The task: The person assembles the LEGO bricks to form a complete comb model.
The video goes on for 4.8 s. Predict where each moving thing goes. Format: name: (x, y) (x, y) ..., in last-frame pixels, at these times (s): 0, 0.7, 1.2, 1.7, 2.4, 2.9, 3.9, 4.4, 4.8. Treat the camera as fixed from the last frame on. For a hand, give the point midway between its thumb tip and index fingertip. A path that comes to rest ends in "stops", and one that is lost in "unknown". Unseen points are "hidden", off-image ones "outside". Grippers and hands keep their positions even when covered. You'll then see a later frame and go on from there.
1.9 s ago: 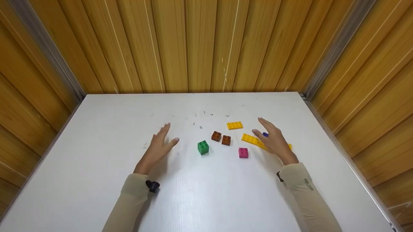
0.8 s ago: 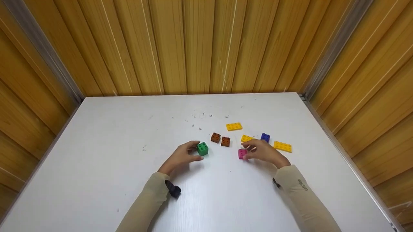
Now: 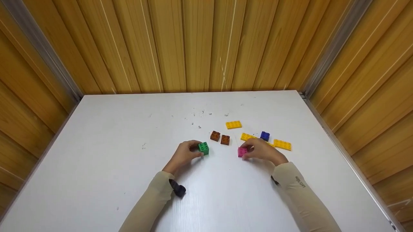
green square LEGO brick: (204, 148) (205, 153) (207, 157) (207, 159) (207, 160) (207, 162) stops
pink square LEGO brick: (242, 152) (238, 150) (232, 147) (227, 146) (215, 150) (209, 155) stops
left hand: (206, 151) (208, 155) (210, 159) stops
right hand: (244, 155) (240, 152) (234, 149) (228, 149) (218, 154) (212, 159) stops

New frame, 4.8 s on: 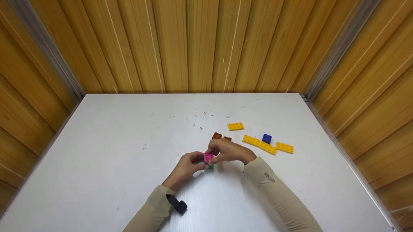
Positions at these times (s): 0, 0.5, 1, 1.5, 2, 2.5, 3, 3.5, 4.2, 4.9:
right hand: (212, 162) (213, 162) (213, 162) (212, 162) (213, 161) (221, 156) (232, 147) (245, 141) (251, 141) (251, 143)

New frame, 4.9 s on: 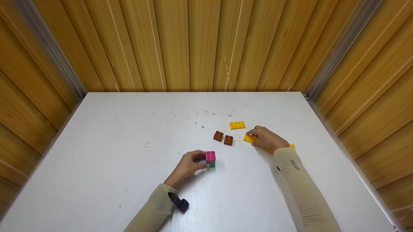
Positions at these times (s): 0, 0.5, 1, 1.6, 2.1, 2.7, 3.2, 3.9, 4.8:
yellow 2x4 LEGO plate: (251, 139) (251, 139) (250, 140) (247, 140) (244, 141) (239, 141) (232, 143) (222, 147) (215, 153)
right hand: (253, 142) (252, 142) (251, 142) (249, 143) (246, 142) (240, 144) (233, 146) (223, 151) (217, 157)

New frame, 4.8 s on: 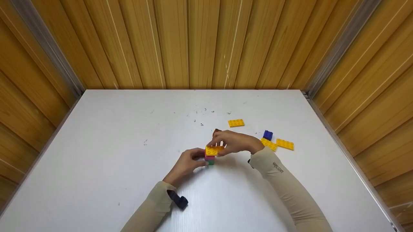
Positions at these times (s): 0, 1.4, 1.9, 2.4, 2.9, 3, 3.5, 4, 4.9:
right hand: (216, 154) (216, 156) (216, 156) (216, 155) (215, 155) (215, 155) (219, 147) (225, 140) (231, 139)

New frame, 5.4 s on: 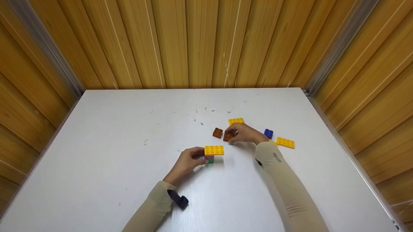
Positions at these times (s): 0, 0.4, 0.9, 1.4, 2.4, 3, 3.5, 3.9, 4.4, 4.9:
brown square LEGO brick: (228, 137) (228, 137) (228, 136) (228, 137) (225, 135) (221, 136) (217, 138) (213, 141) (210, 145) (210, 146)
right hand: (230, 139) (230, 139) (230, 139) (230, 139) (228, 138) (223, 139) (219, 142) (216, 146) (213, 149) (212, 151)

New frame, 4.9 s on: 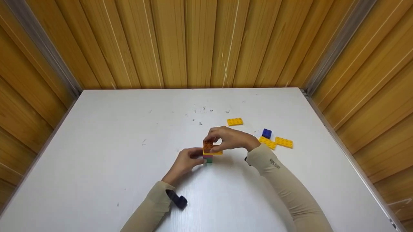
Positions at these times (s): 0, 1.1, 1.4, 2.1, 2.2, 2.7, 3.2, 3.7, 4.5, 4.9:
right hand: (211, 150) (211, 151) (212, 151) (212, 152) (212, 152) (212, 152) (211, 152) (212, 149) (217, 138) (225, 131)

